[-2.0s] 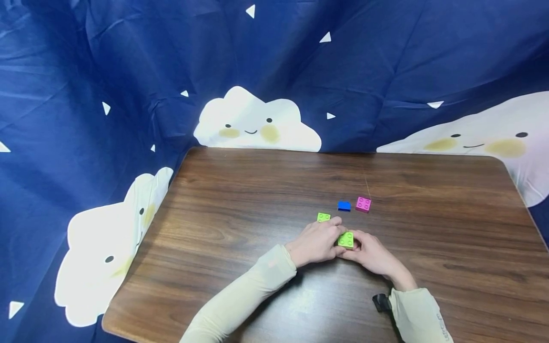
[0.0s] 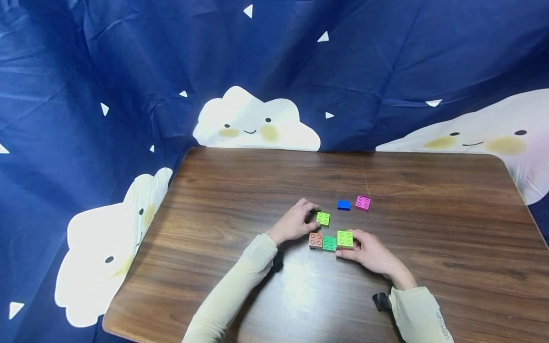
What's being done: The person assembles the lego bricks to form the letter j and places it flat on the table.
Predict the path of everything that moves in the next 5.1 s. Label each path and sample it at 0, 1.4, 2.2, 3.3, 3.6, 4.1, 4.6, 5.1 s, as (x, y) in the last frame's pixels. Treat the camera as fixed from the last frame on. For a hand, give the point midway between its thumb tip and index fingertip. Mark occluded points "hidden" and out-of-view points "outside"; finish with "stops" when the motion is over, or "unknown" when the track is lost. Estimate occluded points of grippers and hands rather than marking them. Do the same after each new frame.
lime green square lego brick: (323, 219) (322, 219) (320, 216) (318, 206) (322, 206) (329, 208) (336, 215) (345, 228)
left hand: (325, 216) (327, 219) (324, 217) (325, 207) (328, 207) (336, 210) (342, 216) (348, 230)

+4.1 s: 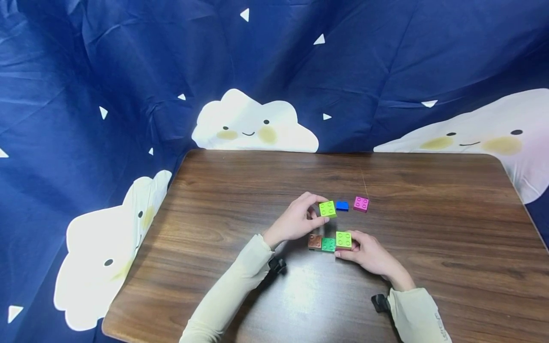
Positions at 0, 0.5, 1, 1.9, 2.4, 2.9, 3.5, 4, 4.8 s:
lime green square lego brick: (327, 209) (333, 215) (342, 228) (344, 236) stops
left hand: (334, 211) (340, 217) (346, 231) (350, 239) stops

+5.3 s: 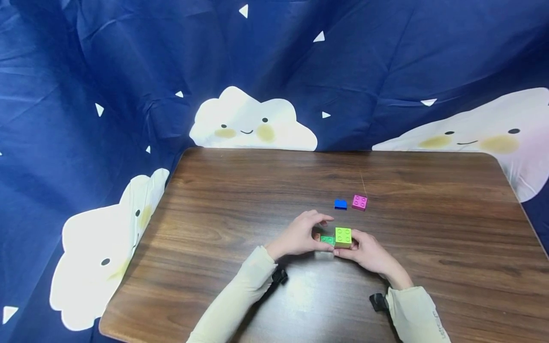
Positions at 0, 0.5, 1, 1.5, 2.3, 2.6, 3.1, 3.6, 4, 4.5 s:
pink square lego brick: (359, 202) (359, 202) (359, 202) (359, 202) (361, 202) (366, 201) (372, 205) (362, 213) (350, 226) (345, 227)
left hand: (339, 234) (327, 240) (326, 243) (326, 245) (325, 246) (325, 245) (326, 242) stops
right hand: (342, 246) (353, 242) (369, 207) (368, 203) (368, 203) (373, 202) (377, 205) (369, 214) (357, 226) (350, 228)

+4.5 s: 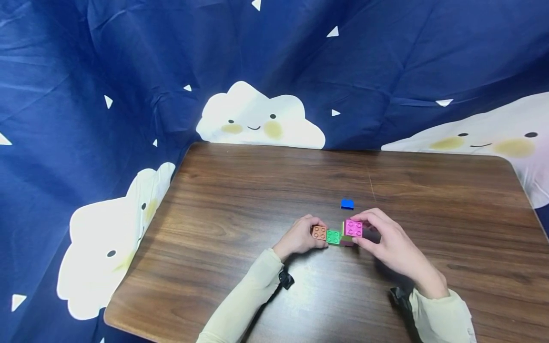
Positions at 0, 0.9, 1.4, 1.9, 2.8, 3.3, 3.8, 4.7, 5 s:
lego assembly with green base and orange brick: (335, 236) (334, 236) (334, 237) (334, 236) (335, 237) (335, 236) (335, 237) (351, 244) (353, 247)
lime green square lego brick: (344, 230) hidden hidden hidden hidden (351, 237) (351, 237) (369, 235) (370, 232)
pink square lego brick: (353, 229) (353, 226) (351, 227) (352, 226) (351, 226) (352, 227) (353, 228) (370, 224) (371, 220)
left hand: (333, 239) (333, 239) (334, 239) (334, 239) (334, 240) (334, 238) (333, 237) (346, 242) (348, 246)
right hand: (359, 229) (356, 227) (355, 227) (358, 229) (355, 230) (356, 234) (357, 237) (375, 236) (377, 237)

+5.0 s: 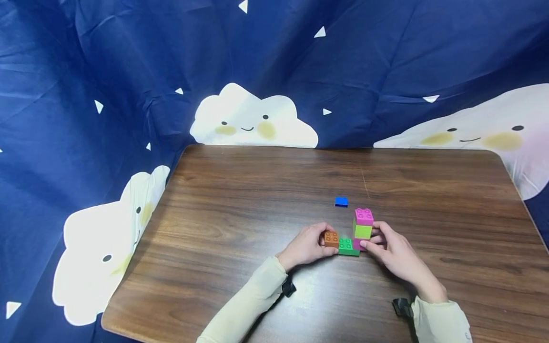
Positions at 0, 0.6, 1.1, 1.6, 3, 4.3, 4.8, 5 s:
right hand: (370, 233) (371, 234) (371, 238) (371, 240) (366, 209) (348, 200) (355, 200) (358, 201)

